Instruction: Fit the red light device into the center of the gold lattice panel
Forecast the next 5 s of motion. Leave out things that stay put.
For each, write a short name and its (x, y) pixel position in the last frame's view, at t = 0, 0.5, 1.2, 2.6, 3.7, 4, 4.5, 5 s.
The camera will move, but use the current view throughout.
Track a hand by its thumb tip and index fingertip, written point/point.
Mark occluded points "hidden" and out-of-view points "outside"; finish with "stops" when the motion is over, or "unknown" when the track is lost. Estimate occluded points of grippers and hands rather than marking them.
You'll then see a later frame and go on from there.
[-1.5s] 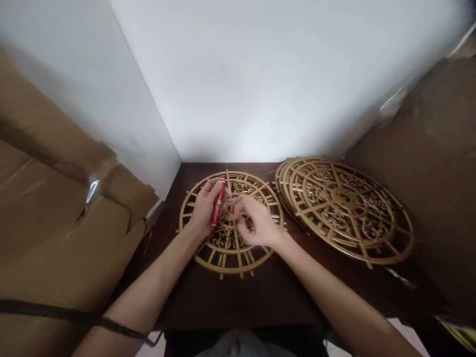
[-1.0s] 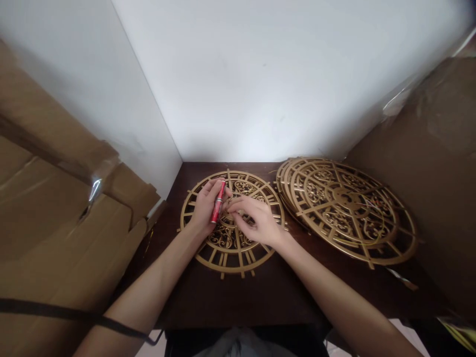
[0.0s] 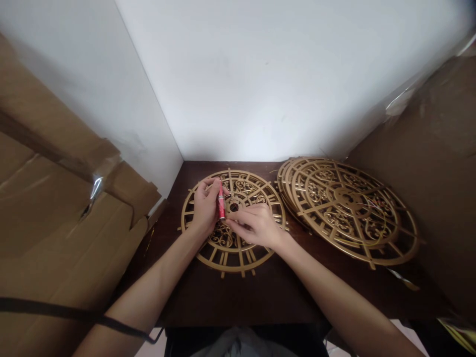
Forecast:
right hand: (229, 222)/(230, 223) (233, 220)/(244, 231) stops

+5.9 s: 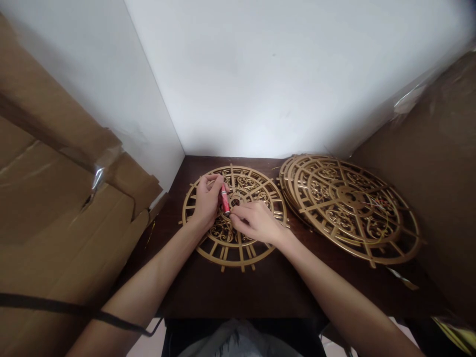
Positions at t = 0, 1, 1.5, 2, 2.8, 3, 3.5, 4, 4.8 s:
left hand: (225, 176)/(220, 179) (228, 178)/(221, 179) (229, 179)/(223, 179) stops
right hand: (233, 215)/(240, 225) (234, 216)/(245, 227) (234, 218)/(242, 226) (237, 221)/(226, 209) (236, 222)/(225, 218) stops

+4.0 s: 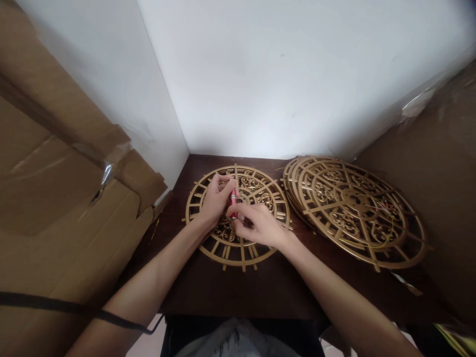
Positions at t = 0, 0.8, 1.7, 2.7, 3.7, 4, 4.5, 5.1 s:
right hand: (239, 222)/(228, 217) (238, 221)/(227, 216) (240, 223)/(230, 221) (236, 215)/(237, 222) (233, 214)/(246, 227) (236, 214)/(251, 227) (237, 214)/(251, 225) (234, 215)/(247, 228)

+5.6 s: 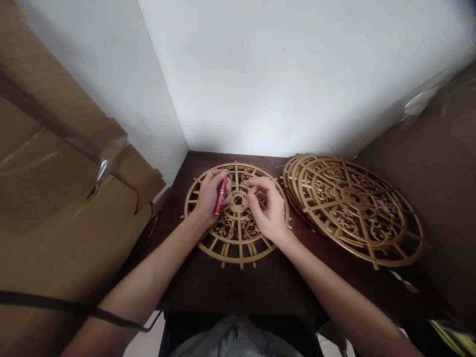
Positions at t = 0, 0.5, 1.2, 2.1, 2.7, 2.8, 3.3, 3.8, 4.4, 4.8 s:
red cylindrical light device: (221, 195) (219, 194) (218, 194) (216, 193) (216, 193) (216, 193) (220, 192) (219, 194) (226, 195) (234, 200)
left hand: (229, 173)/(227, 175) (228, 172)/(224, 176) (228, 172)/(223, 177) (224, 171)/(219, 181) (224, 171)/(220, 179) (224, 171)/(220, 179) (221, 170)/(217, 170) (226, 172)/(214, 169) (224, 170)/(228, 171) (239, 176)/(245, 178)
right hand: (251, 196)/(248, 186) (251, 202)/(238, 210) (238, 212)/(229, 217) (260, 197)/(253, 205) (248, 198)/(235, 199) (246, 198)/(233, 199) (244, 197)/(230, 192) (241, 203)/(228, 188) (243, 192)/(237, 197) (263, 190)/(254, 207)

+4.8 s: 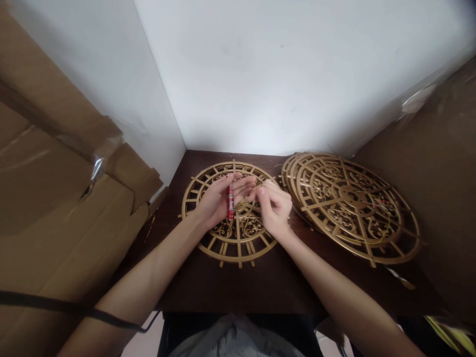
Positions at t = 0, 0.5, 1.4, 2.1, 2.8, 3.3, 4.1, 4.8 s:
left hand: (236, 175)/(242, 177) (223, 172)/(230, 171) (238, 177)/(240, 175) (244, 183)/(239, 186) (242, 182)/(240, 184) (249, 189)/(249, 184) (244, 182)/(239, 185) (242, 182)/(237, 182)
right hand: (261, 189)/(251, 206) (250, 194)/(247, 211) (248, 183)/(247, 179) (244, 185)/(243, 192) (245, 186)/(243, 204) (241, 192)/(246, 209) (241, 191)/(246, 210) (245, 185)/(244, 191)

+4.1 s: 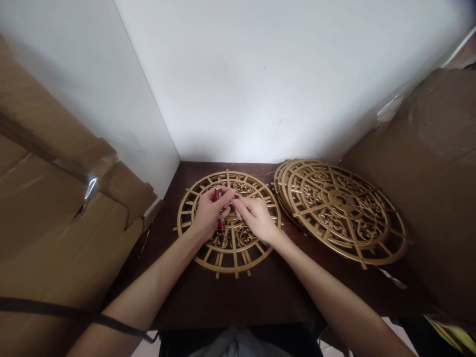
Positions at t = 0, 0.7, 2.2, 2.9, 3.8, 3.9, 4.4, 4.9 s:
left hand: (237, 192)/(233, 195) (235, 192)/(231, 193) (234, 193)/(229, 191) (222, 184)/(232, 182) (240, 196)/(241, 188) stops
right hand: (235, 201)/(241, 219) (238, 195)/(237, 201) (242, 192)/(242, 196) stops

